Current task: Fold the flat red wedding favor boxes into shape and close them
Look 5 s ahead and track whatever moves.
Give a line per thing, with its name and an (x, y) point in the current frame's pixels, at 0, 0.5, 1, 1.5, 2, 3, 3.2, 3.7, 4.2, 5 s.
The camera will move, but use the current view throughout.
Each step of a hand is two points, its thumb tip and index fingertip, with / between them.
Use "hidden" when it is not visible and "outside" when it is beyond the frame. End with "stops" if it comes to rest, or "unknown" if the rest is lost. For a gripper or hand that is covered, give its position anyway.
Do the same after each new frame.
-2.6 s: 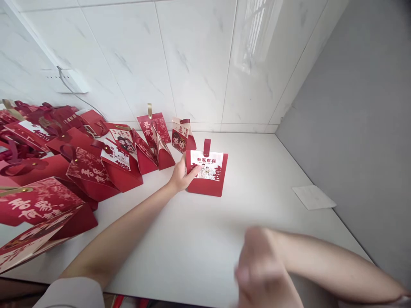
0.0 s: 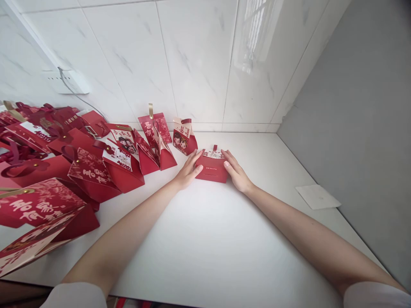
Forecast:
red favor box with white label and clear window: (213, 167) (214, 163) (206, 159) (206, 161) (207, 158) (207, 158) (206, 158) (205, 152) (209, 158) (204, 156)
left hand: (202, 165)/(203, 151) (205, 170)/(204, 154) (200, 166)/(205, 150) (200, 167)/(206, 149) (200, 168)/(207, 150) (201, 168)/(206, 150) (201, 168)/(207, 151) (194, 158)/(204, 153) (199, 161)/(201, 149) (193, 155)/(205, 152)
right hand: (224, 163)/(222, 151) (217, 169)/(218, 157) (213, 185)/(202, 177) (212, 185)/(214, 156) (214, 180)/(214, 156) (214, 179)/(214, 156) (214, 179)/(214, 156) (213, 177)/(222, 152) (215, 173)/(218, 156) (213, 181)/(215, 156)

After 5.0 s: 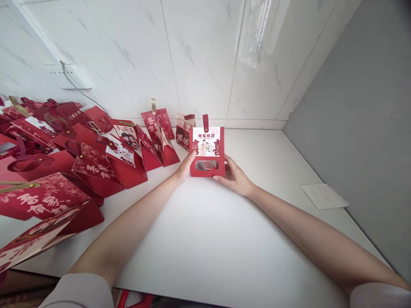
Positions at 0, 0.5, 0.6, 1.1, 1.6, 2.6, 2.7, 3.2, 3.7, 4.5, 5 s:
red favor box with white label and clear window: (207, 152) (208, 153) (208, 153) (208, 153) (208, 153) (208, 153) (207, 153) (207, 154) (207, 154) (207, 154) (206, 144)
left hand: (196, 151)/(208, 149) (196, 151)/(208, 148) (196, 151)/(208, 148) (196, 151)/(207, 149) (196, 151)/(207, 149) (197, 152)/(207, 149) (196, 154)/(191, 141) unknown

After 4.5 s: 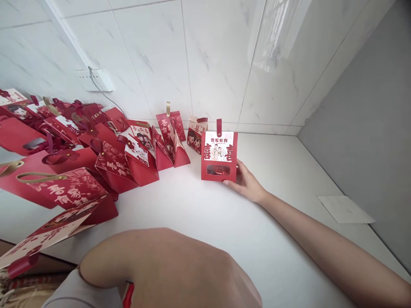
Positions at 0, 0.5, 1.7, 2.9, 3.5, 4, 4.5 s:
red favor box with white label and clear window: (219, 157) (219, 146) (221, 156) stops
left hand: outside (245, 180)/(258, 170) (206, 153)/(212, 149) (205, 154)/(213, 150) (205, 154)/(212, 150) (204, 153)/(211, 149) (199, 154)/(218, 159)
right hand: (226, 182)/(230, 157) (227, 182)/(231, 156) (227, 181)/(231, 156) (227, 182)/(231, 154) (227, 181)/(230, 156) (227, 181)/(232, 155) (232, 175)/(238, 152)

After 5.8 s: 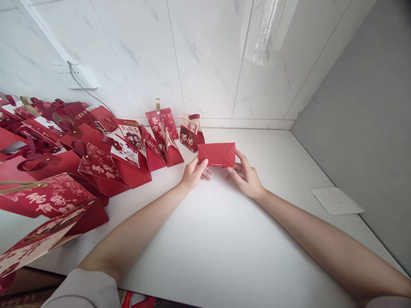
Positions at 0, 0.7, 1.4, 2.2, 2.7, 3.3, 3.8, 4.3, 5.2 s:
red favor box with white label and clear window: (216, 155) (222, 152) (227, 155) (218, 164) (221, 159) (220, 158) (217, 154) (218, 153) (219, 150)
left hand: (207, 159)/(209, 159) (201, 155)/(205, 173) (213, 164)/(213, 163) (219, 174)/(216, 157) (211, 166)/(213, 163) (212, 166)/(215, 162) (206, 159)/(199, 156) (207, 160)/(206, 160) (210, 161)/(213, 156)
right hand: (229, 170)/(234, 148) (233, 168)/(229, 154) (227, 181)/(217, 178) (222, 190)/(228, 150) (227, 173)/(229, 148) (229, 171)/(226, 151) (234, 160)/(229, 149) (230, 165)/(231, 147) (238, 155)/(228, 158)

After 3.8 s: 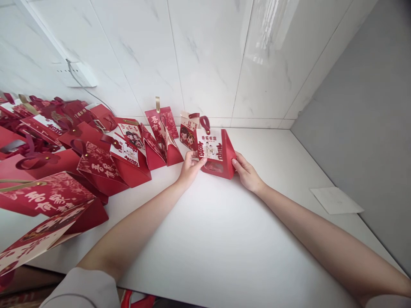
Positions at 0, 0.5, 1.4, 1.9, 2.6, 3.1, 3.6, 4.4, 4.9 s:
left hand: (206, 158)/(199, 155) (207, 159)/(206, 159) (210, 160)/(213, 156) stops
right hand: (234, 159)/(229, 148) (230, 164)/(231, 146) (238, 154)/(228, 157) (238, 154)/(228, 155) stops

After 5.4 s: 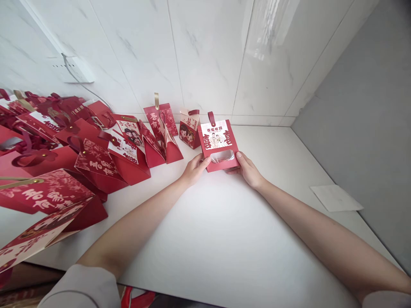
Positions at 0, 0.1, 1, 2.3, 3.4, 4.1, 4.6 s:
red favor box with white label and clear window: (218, 146) (218, 146) (218, 146) (236, 184) (237, 182) (235, 177) (232, 183)
left hand: (210, 158)/(213, 153) (209, 158)/(213, 153) (210, 158)/(213, 153) (227, 198)/(233, 178) (226, 197)/(232, 175) (225, 195)/(229, 170) (214, 198)/(216, 158)
right hand: (237, 152)/(228, 151) (237, 152)/(228, 151) (237, 152)/(228, 151) (245, 163)/(235, 140) (271, 182)/(259, 172) (272, 176)/(254, 158) unknown

